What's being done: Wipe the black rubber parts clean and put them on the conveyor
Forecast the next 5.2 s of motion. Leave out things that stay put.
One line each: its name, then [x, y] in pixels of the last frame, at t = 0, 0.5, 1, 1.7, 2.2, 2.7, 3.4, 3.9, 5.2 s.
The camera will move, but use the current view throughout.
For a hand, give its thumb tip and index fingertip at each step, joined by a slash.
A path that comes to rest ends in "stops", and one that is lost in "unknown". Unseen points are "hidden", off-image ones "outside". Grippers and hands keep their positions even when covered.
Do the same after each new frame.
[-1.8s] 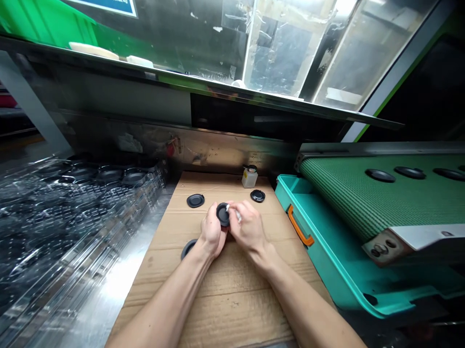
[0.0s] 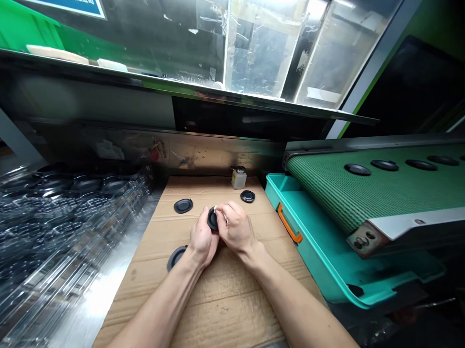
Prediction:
white cloth: [217, 210] [245, 223] [271, 235] stops
round cream sponge pad: hidden [227, 233] [207, 214] [212, 217] [213, 219] [227, 222] [235, 212] [225, 217] [226, 222]
round black rubber cap: [214, 218] [193, 212] [204, 215] [208, 216] [210, 217] [202, 212] [215, 213] [220, 217] [186, 205]
left hand: [209, 209]/[219, 207] [189, 203]/[202, 198] [199, 204]/[212, 199] [211, 207]/[225, 201] [209, 206]/[223, 202] [195, 204]/[209, 199] [229, 222]/[207, 189] [218, 208]/[226, 206] [190, 207]/[187, 199]
right hand: [219, 214]/[214, 213] [236, 220]/[237, 216] [209, 223]/[204, 214] [221, 208]/[216, 204] [222, 209]/[218, 205] [230, 217]/[229, 218] [231, 212]/[235, 206] [226, 212]/[226, 203] [226, 219]/[227, 219]

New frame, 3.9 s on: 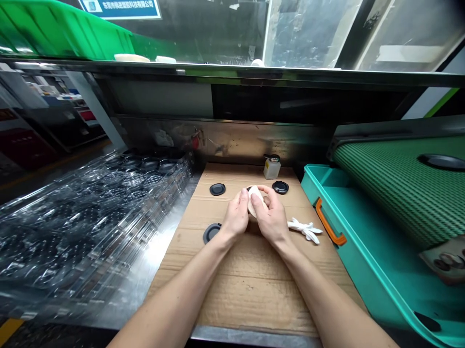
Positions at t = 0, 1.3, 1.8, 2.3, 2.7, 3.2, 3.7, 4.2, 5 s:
round cream sponge pad: [254, 200] [254, 206] [255, 202] [257, 201] [258, 201] [247, 201] [239, 197] [246, 187] [263, 190]
round black rubber cap: [250, 199] [219, 186] stops
round black rubber cap: [442, 162] [442, 162] [442, 162] [409, 152] [240, 195] [238, 195] [233, 206] [237, 202] [237, 202]
left hand: [248, 191]/[257, 190] [222, 189]/[219, 181] [362, 149]/[351, 145] [434, 169]/[425, 126] [252, 204]/[240, 180] [241, 203]/[239, 185] [231, 191]/[246, 191] [231, 190]/[248, 189] [230, 190]/[242, 191]
right hand: [256, 195]/[257, 188] [255, 203]/[256, 204] [256, 204]/[257, 204] [257, 205]/[257, 206] [262, 193]/[258, 195] [250, 197]/[246, 194] [238, 206]/[251, 192] [240, 197]/[253, 185] [262, 189]/[267, 182]

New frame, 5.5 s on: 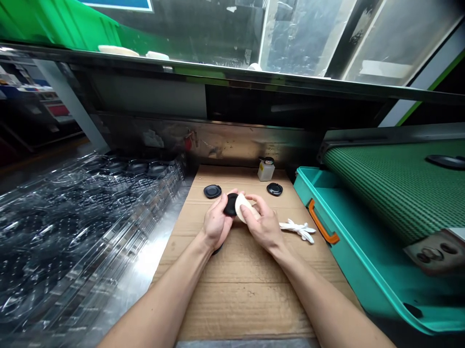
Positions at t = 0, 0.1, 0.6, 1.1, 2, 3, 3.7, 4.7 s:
round cream sponge pad: [243, 207] [241, 207] [236, 202] [241, 199] [240, 216] [238, 203] [245, 194] [248, 209]
left hand: [226, 193]/[237, 190] [229, 194]/[240, 191] [232, 196]/[244, 193] [228, 193]/[242, 191] [233, 198]/[243, 197] [230, 197]/[242, 193] [233, 198]/[246, 197] [232, 198]/[240, 197]
right hand: [246, 208]/[246, 198] [242, 208]/[241, 200] [239, 206]/[240, 194] [243, 202]/[242, 196] [243, 211]/[239, 210] [241, 203]/[241, 197] [247, 199]/[248, 191] [250, 206]/[247, 204]

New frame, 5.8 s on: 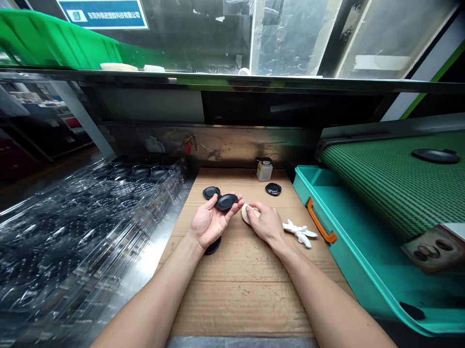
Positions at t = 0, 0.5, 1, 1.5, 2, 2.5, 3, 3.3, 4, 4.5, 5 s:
round black rubber cap: [226, 202] [224, 203] [199, 228] [206, 241] [211, 240] [178, 243] [185, 242] [189, 243] [193, 240] [203, 199] [214, 190]
left hand: [220, 196]/[234, 193] [217, 192]/[232, 191] [198, 219]/[197, 226] [213, 235]/[206, 233] [221, 248]/[211, 225] [159, 227]/[193, 228] [168, 230]/[196, 232] [176, 231]/[199, 232] [182, 229]/[202, 229] [214, 205]/[203, 187] [221, 196]/[215, 178]

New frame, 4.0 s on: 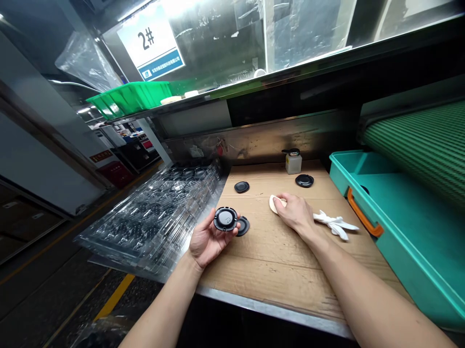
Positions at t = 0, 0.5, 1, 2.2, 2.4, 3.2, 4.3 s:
round black rubber cap: [242, 226] [242, 226] [242, 226] [228, 215] [229, 223] [247, 230] [247, 230]
round black rubber cap: [225, 218] [233, 190] [243, 183] [242, 185] [242, 185] [242, 185] [236, 172]
left hand: [217, 210]/[232, 212] [243, 194]/[233, 180] [250, 188]/[244, 172] [219, 214]/[237, 213] [216, 220]/[238, 220] [250, 212]/[245, 193] [229, 170]/[242, 170]

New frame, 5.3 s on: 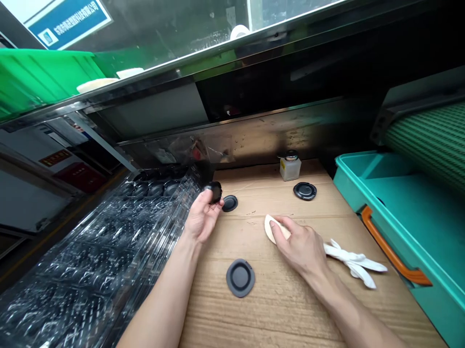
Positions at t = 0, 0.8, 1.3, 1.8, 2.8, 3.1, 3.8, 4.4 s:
round cream sponge pad: [272, 228] [273, 228] [272, 223] [264, 221] [248, 218] [258, 211] [254, 241] [265, 237]
round black rubber cap: [213, 192] [221, 201] hidden hidden [225, 206] stops
round black rubber cap: outside outside outside outside [244, 222] [252, 224] [251, 225] [253, 228]
left hand: [213, 193]/[217, 191] [233, 204]/[224, 198] [288, 176]/[283, 160] outside [235, 217]/[250, 210] [242, 219]/[257, 216] [250, 223]/[258, 224] [248, 222]/[260, 221]
right hand: [276, 225]/[275, 220] [276, 224]/[275, 219] [278, 221]/[278, 222] [281, 226]/[281, 226] [251, 226]/[256, 207] [257, 221]/[262, 203] [259, 235]/[255, 228] [262, 233]/[258, 226]

